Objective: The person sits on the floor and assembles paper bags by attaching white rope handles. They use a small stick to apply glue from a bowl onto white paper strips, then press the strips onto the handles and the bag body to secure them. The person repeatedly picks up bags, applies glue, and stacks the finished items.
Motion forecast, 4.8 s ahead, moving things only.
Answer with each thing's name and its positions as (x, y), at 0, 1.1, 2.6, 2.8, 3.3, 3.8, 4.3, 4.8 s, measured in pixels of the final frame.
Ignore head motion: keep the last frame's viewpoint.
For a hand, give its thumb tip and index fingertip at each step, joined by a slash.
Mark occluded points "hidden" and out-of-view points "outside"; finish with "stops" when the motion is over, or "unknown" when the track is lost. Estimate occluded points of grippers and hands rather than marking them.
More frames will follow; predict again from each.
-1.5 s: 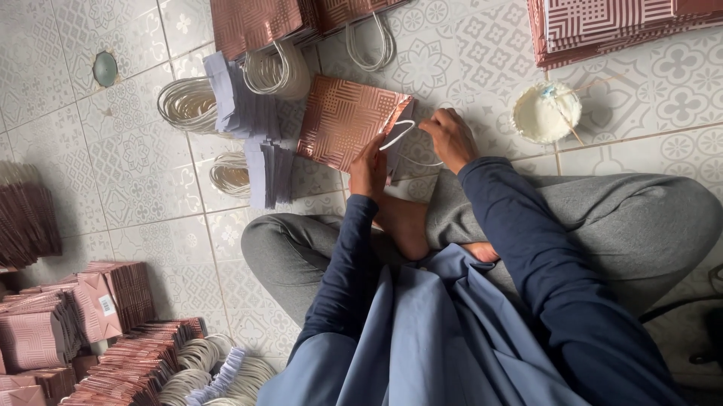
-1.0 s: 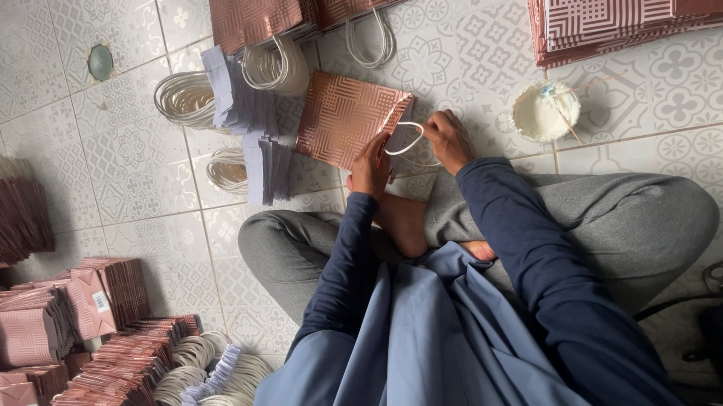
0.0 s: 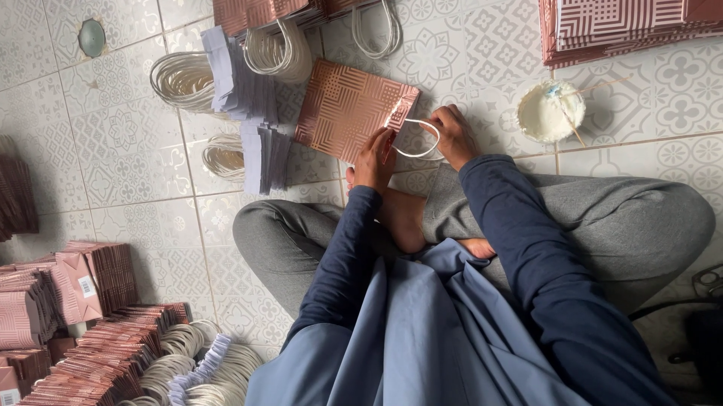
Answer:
copper patterned paper bag with white handles: (356, 113) (355, 112) (356, 111) (356, 111) (355, 110) (350, 110) (336, 108) (345, 114)
left hand: (393, 150)/(392, 130) (394, 152)/(392, 132) (397, 154)/(395, 133) (399, 153)/(397, 136) (406, 157)/(402, 134) (397, 177)/(402, 159) (395, 186)/(399, 180) (386, 172)/(389, 166)
right hand: (420, 124)/(422, 123) (426, 123)/(421, 121) (426, 123)/(421, 123) (427, 123)/(418, 119) (396, 122)/(382, 104) (349, 136)/(334, 120) (344, 154)/(326, 137) (351, 109)/(345, 93)

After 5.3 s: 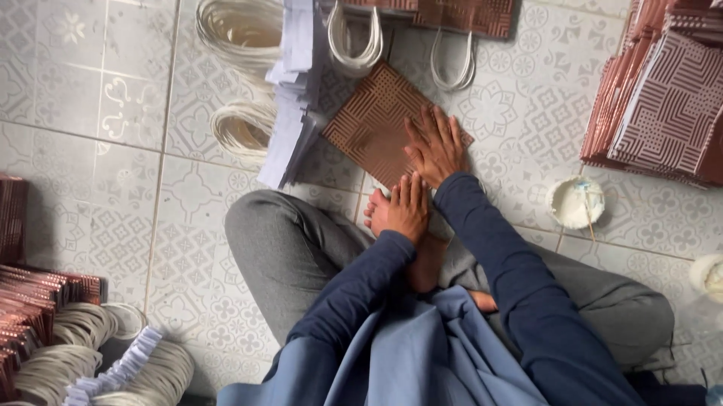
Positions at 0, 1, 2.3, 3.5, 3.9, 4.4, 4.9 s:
copper patterned paper bag with white handles: (395, 126) (391, 124) (504, 27) outside stops
flat patterned paper bag with barcode: (678, 111) (678, 111) (678, 111) (678, 111) (678, 111) (678, 111) (707, 105)
left hand: (420, 204)/(425, 183) (432, 200)/(430, 177) (467, 140)/(446, 112) (455, 28)/(434, 11) (570, 69)/(565, 26) (648, 148)/(674, 104) (637, 157)/(655, 121)
right hand: (406, 148)/(405, 118) (420, 153)/(420, 125) (582, 97)/(596, 83) (537, 17)/outside outside outside outside

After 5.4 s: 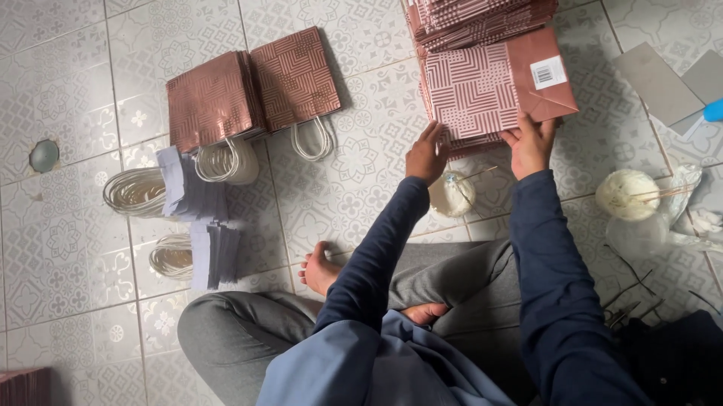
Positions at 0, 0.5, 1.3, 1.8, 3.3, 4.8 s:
flat patterned paper bag with barcode: (499, 83) (411, 135) (294, 212) (278, 220) stops
white rope handle with paper strip: hidden hidden hidden hidden (154, 262) (355, 247)
thin wooden glue stick: (474, 175) (474, 175) (474, 175) (474, 175) (474, 175) (448, 185)
left hand: (448, 145)/(444, 123) (344, 147)/(348, 137) (287, 248)/(290, 242) (184, 279)/(158, 278) (167, 282)/(136, 283) (357, 266)/(349, 271)
right hand: (523, 107)/(548, 98) (436, 138)/(440, 107) (260, 234)/(248, 217) (225, 238)/(212, 222) (169, 244)/(172, 234) (430, 200)/(427, 189)

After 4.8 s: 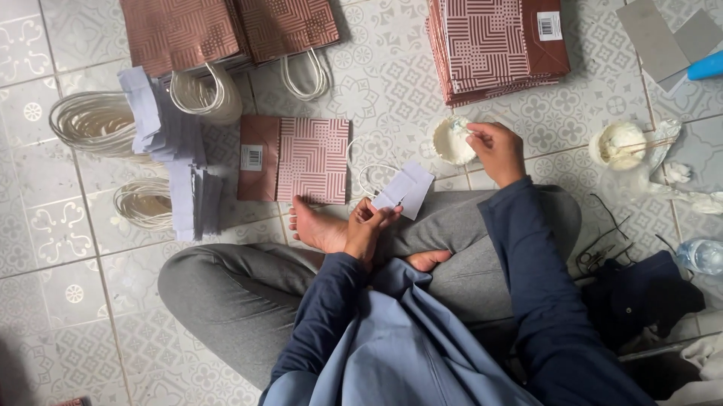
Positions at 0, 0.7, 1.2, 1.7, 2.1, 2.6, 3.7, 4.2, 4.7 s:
white rope handle with paper strip: (387, 187) (375, 170) (368, 164) stops
thin wooden glue stick: (467, 131) (457, 140) (419, 153) (374, 179) (357, 200) (383, 170) (388, 167) (362, 193) (354, 210)
left hand: (390, 208)/(380, 214) (367, 195)/(369, 189) (369, 194)/(358, 181) (365, 195)/(356, 178) (367, 195)/(358, 177) stops
right hand: (469, 138)/(466, 126) (465, 144)/(460, 138) (450, 149)/(449, 150) (396, 174)/(392, 172) (377, 200)/(369, 200) (406, 170)/(399, 170) (412, 168)/(404, 168) (381, 194)/(375, 196) (374, 209)/(367, 211)

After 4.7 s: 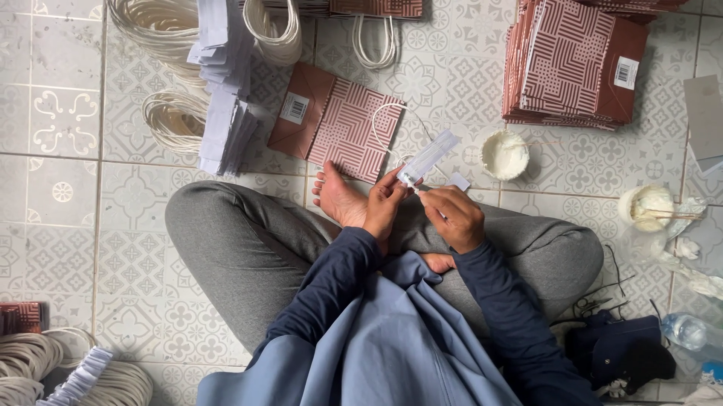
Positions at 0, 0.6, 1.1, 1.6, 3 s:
white rope handle with paper strip: (416, 149) (414, 151) (423, 142) (450, 104) (450, 104)
white rope handle with paper strip: (450, 185) (450, 185) (450, 185) (450, 185) (408, 161)
thin wooden glue stick: (416, 189) (444, 165) (523, 152) (529, 151) (515, 160)
left hand: (408, 185)/(406, 163) (409, 186)/(408, 165) (413, 175)/(412, 156) (435, 179)/(436, 166) (398, 165)/(392, 162)
right hand: (424, 196)/(419, 195) (452, 172)/(447, 170) (526, 152)/(525, 153) (531, 153)/(529, 148) (543, 164)/(540, 162)

